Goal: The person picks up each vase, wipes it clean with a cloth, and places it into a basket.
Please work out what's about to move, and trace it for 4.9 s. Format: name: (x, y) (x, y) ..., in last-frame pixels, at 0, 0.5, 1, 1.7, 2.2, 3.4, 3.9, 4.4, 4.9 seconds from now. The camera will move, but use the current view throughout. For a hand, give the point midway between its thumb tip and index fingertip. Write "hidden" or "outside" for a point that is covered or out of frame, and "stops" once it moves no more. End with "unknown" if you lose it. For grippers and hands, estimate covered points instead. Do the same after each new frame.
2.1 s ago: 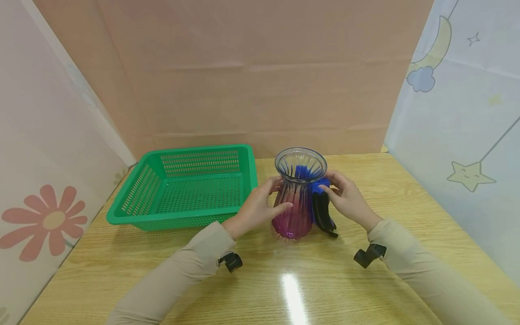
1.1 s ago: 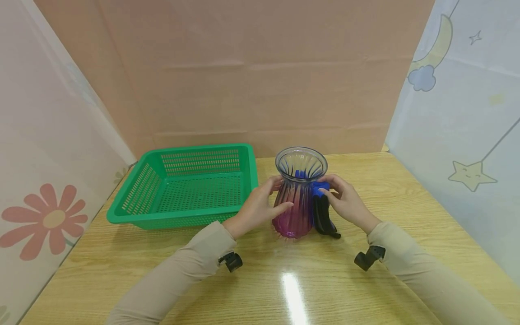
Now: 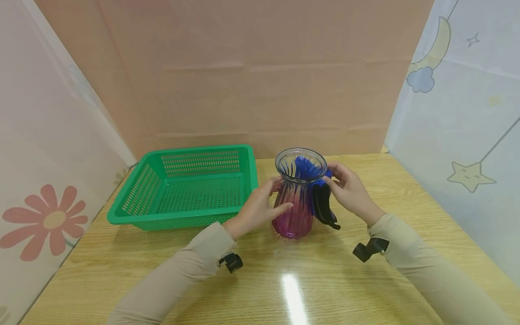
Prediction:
right hand: (326, 174) (331, 168) (334, 163) (332, 166) (326, 173) (323, 184) (325, 174) (330, 166) (334, 163)

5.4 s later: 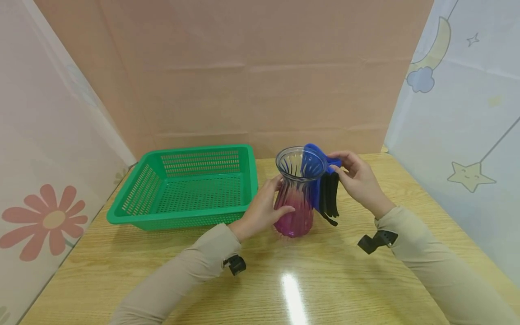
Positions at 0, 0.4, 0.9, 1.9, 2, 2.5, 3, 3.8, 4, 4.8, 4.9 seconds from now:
blue and black cloth: (327, 185) (326, 186) (323, 191) (322, 201) (323, 202) (322, 205) (322, 203) (322, 196) (322, 194) (326, 188) (326, 188)
right hand: (336, 162) (335, 165) (330, 170) (325, 182) (325, 184) (325, 187) (326, 185) (328, 176) (328, 174) (333, 165) (333, 165)

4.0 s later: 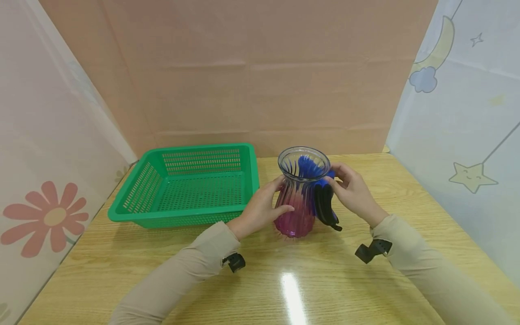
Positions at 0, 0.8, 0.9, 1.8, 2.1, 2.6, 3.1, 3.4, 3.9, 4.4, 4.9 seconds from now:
right hand: (329, 174) (334, 165) (334, 165) (331, 172) (329, 173) (327, 176) (325, 180) (326, 185) (326, 184) (328, 174) (334, 167)

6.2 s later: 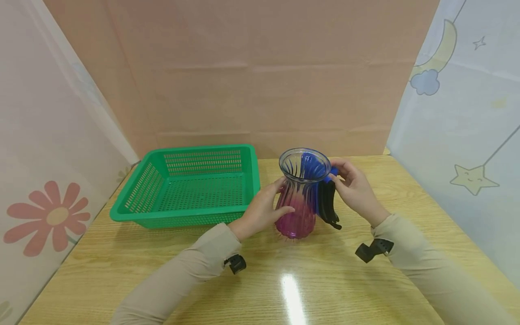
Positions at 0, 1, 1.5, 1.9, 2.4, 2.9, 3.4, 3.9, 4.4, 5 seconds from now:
blue and black cloth: (326, 191) (324, 201) (324, 204) (324, 206) (323, 202) (325, 194) (329, 188) (331, 185) (330, 186) (327, 190)
right hand: (334, 171) (327, 180) (327, 186) (327, 188) (327, 179) (332, 172) (338, 165) (341, 162) (339, 164) (336, 169)

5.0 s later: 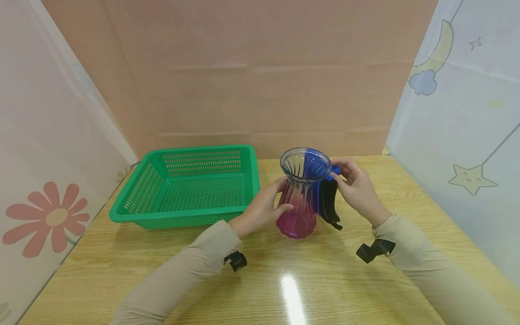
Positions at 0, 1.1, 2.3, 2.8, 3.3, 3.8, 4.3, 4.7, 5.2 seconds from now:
blue and black cloth: (327, 190) (325, 196) (325, 206) (325, 206) (324, 201) (326, 195) (328, 188) (327, 191) (325, 197)
right hand: (336, 169) (330, 176) (328, 188) (328, 186) (328, 180) (332, 173) (337, 166) (336, 170) (329, 176)

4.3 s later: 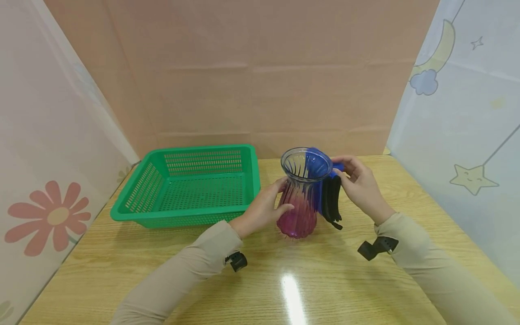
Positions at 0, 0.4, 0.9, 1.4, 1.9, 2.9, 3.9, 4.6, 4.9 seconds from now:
blue and black cloth: (329, 188) (328, 191) (326, 197) (325, 201) (325, 205) (325, 206) (325, 198) (329, 190) (331, 185)
right hand: (338, 166) (336, 169) (330, 176) (329, 180) (328, 185) (327, 186) (330, 176) (337, 166) (340, 162)

